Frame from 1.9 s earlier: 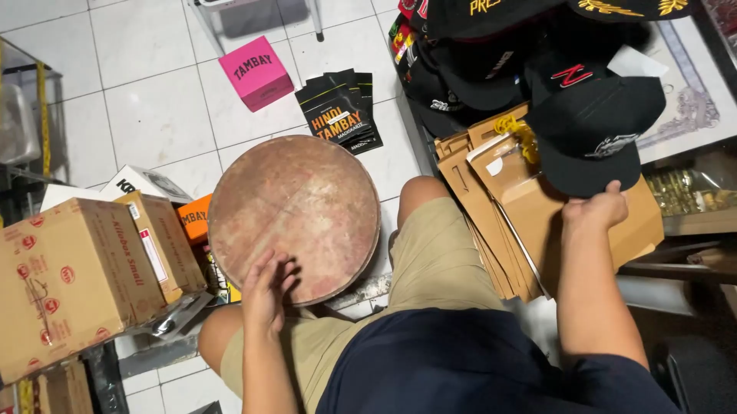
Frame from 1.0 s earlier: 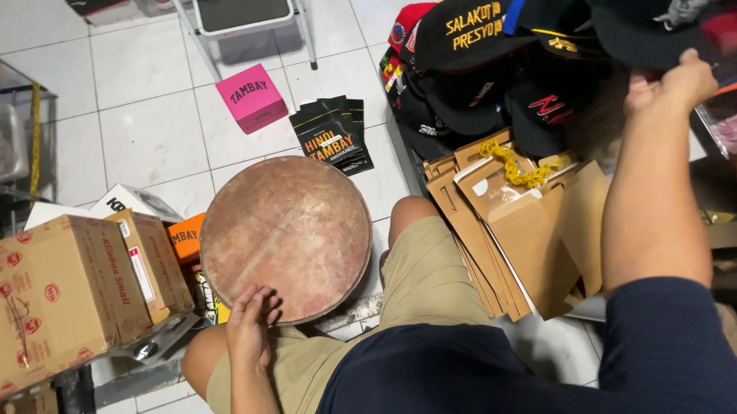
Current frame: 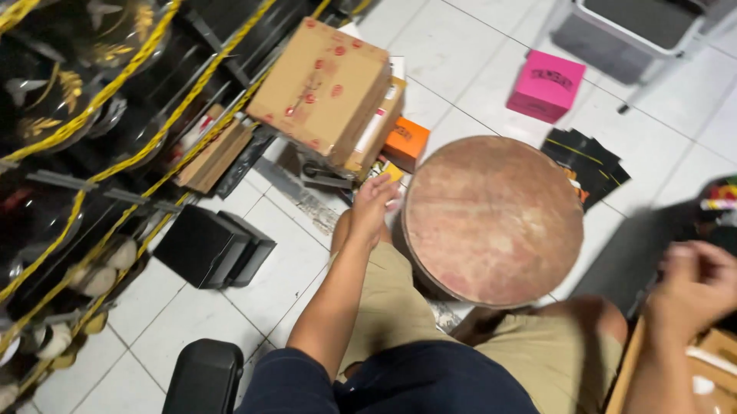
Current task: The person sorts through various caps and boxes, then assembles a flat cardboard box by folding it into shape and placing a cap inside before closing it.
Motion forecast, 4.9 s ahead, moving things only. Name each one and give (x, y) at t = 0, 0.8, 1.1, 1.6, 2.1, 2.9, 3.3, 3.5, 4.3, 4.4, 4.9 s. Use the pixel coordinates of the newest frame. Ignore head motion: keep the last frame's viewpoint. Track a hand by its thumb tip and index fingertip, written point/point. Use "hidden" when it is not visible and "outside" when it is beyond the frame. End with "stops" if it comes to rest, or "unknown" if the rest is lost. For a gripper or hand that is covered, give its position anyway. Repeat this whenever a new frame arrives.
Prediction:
cardboard box with red-printed tape: (320, 92) (313, 98) (214, 150) (254, 183) (269, 184) stops
Kilobox carton with white label: (378, 124) (378, 124) (378, 124) (378, 124) (378, 124) (360, 113) (354, 104) (353, 99) (331, 73) (327, 71) (307, 42)
white Head Game window box: (328, 173) (328, 173) (328, 173) (328, 173) (328, 173) (328, 173) (328, 173) (328, 173) (328, 173) (328, 173) (340, 138)
left hand: (392, 190)/(389, 178) (295, 155)/(306, 146) (255, 196)/(227, 215) (278, 194)/(236, 207) (310, 164)/(284, 169) (352, 154)/(334, 169) (342, 147)/(336, 159) (333, 147)/(336, 154) (328, 84)/(312, 84) (347, 106)/(318, 86) (332, 138)/(317, 145)
right hand: (684, 262)/(691, 256) (492, 246)/(492, 238) (489, 251)/(491, 242) (494, 249)/(495, 241) (497, 249)/(499, 240) (505, 255)/(508, 244) (503, 252)/(506, 242) (503, 250)/(507, 239) (510, 248)/(514, 237) stops

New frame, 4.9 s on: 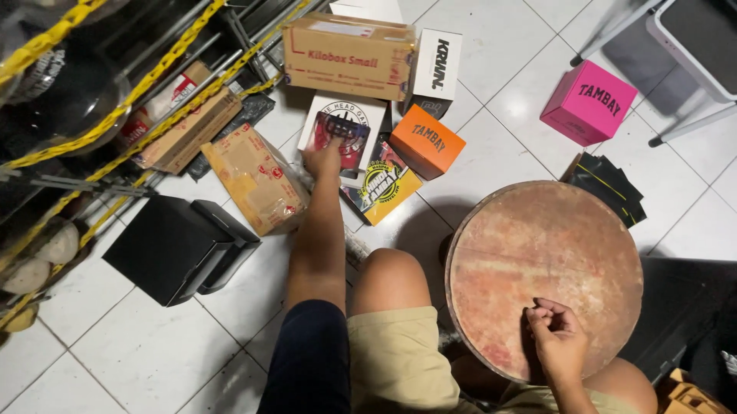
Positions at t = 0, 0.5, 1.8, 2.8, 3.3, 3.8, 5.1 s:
white Head Game window box: (342, 136) (329, 133) (353, 176) (612, 394) outside outside outside
red and blue cap: (343, 138) (343, 138) (347, 184) (560, 318) (546, 305) outside (619, 316)
left hand: (337, 142)/(316, 145) (323, 166)/(342, 179) (321, 130)/(326, 130) (522, 371)/(529, 374) (510, 340)/(512, 361) (504, 310)/(504, 317) (524, 287)/(550, 274)
right hand: (530, 312)/(537, 299) (531, 310)/(538, 298) (514, 309)/(519, 298) (559, 335)/(563, 329) (560, 346)/(553, 327) outside outside/(714, 410)

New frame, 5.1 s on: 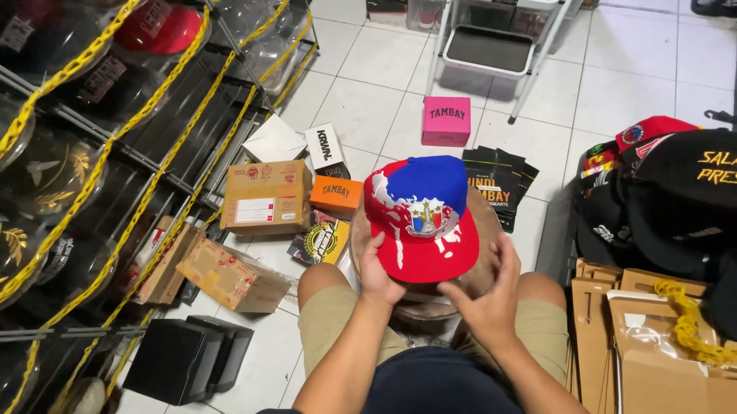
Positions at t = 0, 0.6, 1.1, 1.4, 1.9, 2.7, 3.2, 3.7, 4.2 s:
red and blue cap: (420, 219) (441, 240) (426, 253) (428, 248) (439, 249) (440, 237) (427, 250) (405, 251) (434, 274)
left hand: (382, 237)/(398, 222) (432, 251)/(432, 242) (369, 202)/(367, 195) (379, 204)/(368, 178) (392, 212)/(386, 187) (430, 240)/(447, 220) (442, 275)/(426, 251) (380, 237)/(395, 228) (369, 241)/(393, 239)
right hand: (442, 288)/(494, 241) (473, 273)/(468, 265) (486, 278)/(477, 267) (488, 280)/(480, 263) (490, 280)/(485, 261) (490, 279)/(486, 254) (473, 282)/(468, 269) (447, 324)/(431, 279) (496, 229)/(474, 236)

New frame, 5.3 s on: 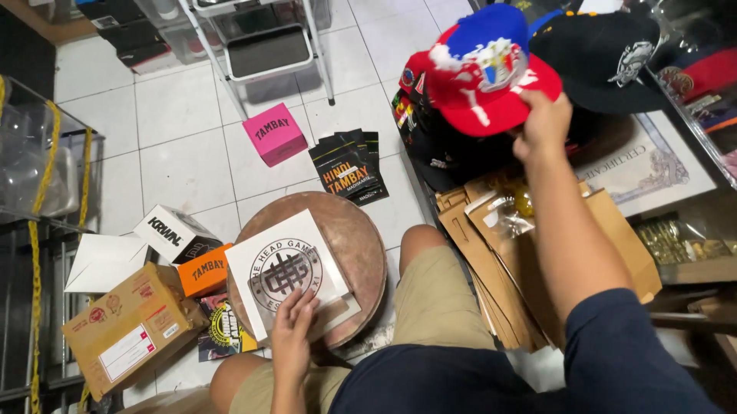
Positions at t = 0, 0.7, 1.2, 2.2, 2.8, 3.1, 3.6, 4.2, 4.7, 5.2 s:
white Head Game window box: (290, 279) (290, 279) (277, 279) (302, 306) (305, 321) (289, 323) (302, 347) (281, 319) (305, 297) (302, 281)
red and blue cap: (489, 69) (474, 88) stops
left hand: (306, 308)/(300, 291) (271, 355)/(263, 343) (279, 335)/(246, 333) (225, 327)/(252, 305) (206, 319)/(228, 293) (193, 324)/(211, 294) (174, 295)/(188, 256) (199, 301)/(203, 258) (287, 383)/(211, 316) (267, 333)/(282, 286)
right hand: (526, 97)/(530, 86) (520, 91)/(534, 89) (371, 255)/(363, 231) (328, 264)/(329, 258) (347, 264)/(321, 283) (346, 284)/(340, 275) (359, 261)/(337, 284) (358, 291)/(358, 278) (347, 281)/(335, 267) (345, 249)/(343, 228)

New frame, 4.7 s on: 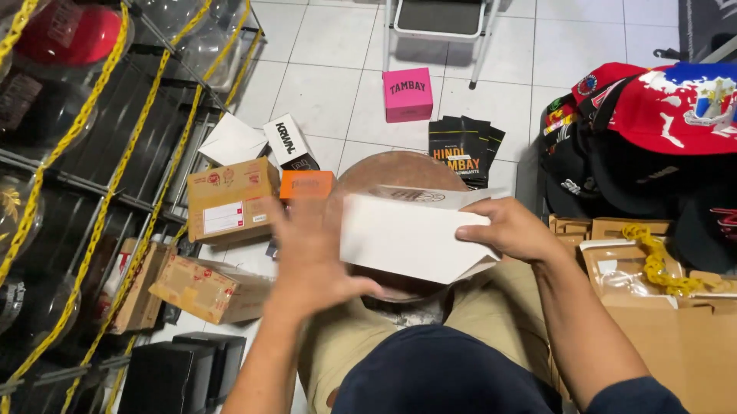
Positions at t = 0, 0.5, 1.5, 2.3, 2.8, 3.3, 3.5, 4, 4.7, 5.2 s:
white Head Game window box: (417, 233) (430, 216) (421, 181) (386, 217) (428, 200) (428, 200) (428, 200) (428, 200) (422, 205) (440, 200)
short yellow plastic chain: (659, 265) (659, 265) (659, 265) (659, 265) (659, 265) (666, 244) (722, 228) (670, 192) (654, 203) (654, 203)
left hand: (379, 293)/(351, 205) (376, 245)/(411, 212) (372, 238)/(322, 216) (292, 243)/(295, 192) (391, 261)/(371, 224) (414, 256)/(396, 233) (411, 255)/(395, 231) (411, 259)/(394, 234) (413, 262)/(397, 239) (419, 273)/(407, 246)
right hand: (462, 239)/(455, 222) (487, 207)/(490, 189) (478, 188)/(485, 186) (453, 246)/(436, 245) (591, 244)/(605, 227) (693, 267)/(692, 252) outside (683, 200)/(714, 194) (480, 204)/(488, 217) (495, 183)/(500, 170)

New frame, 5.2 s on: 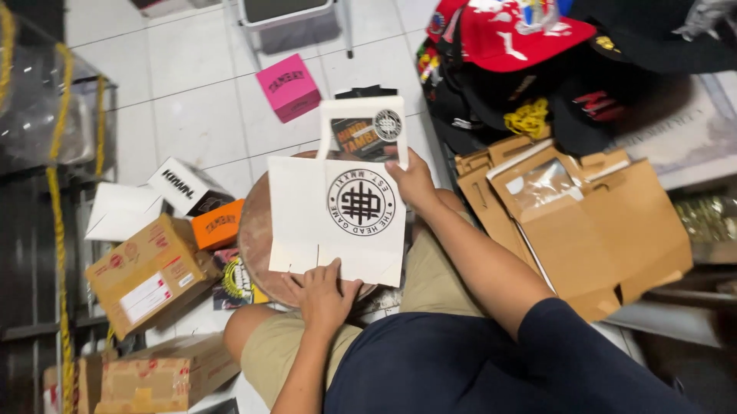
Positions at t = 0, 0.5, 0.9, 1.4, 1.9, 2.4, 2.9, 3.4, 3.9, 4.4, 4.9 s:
white Head Game window box: (340, 207) (574, 145) (699, 156) (611, 221) (616, 215) (489, 209) (489, 209) hidden hidden hidden hidden
yellow and black printed package: (236, 279) (236, 279) (236, 279) (236, 279) (236, 279) (236, 279) (236, 279) (230, 288) (251, 293) (267, 310) (140, 292)
left hand: (359, 279)/(338, 258) (436, 292)/(440, 263) (433, 275)/(441, 252) (440, 276)/(447, 253) (409, 281)/(414, 258) (315, 301)/(309, 284) (182, 349)/(168, 347) (211, 310)/(189, 314) (210, 303)/(195, 301) (239, 340)/(215, 336) (133, 355)/(77, 371)
right hand: (388, 163)/(388, 148) (691, 66)/(667, 17) (635, 154)/(645, 127) (525, 214)/(536, 187) (508, 200)/(537, 175) (377, 228)/(379, 196) (292, 275)/(279, 243) (281, 278)/(269, 248) (283, 277)/(276, 246) (286, 295)/(273, 260) (294, 286)/(286, 249)

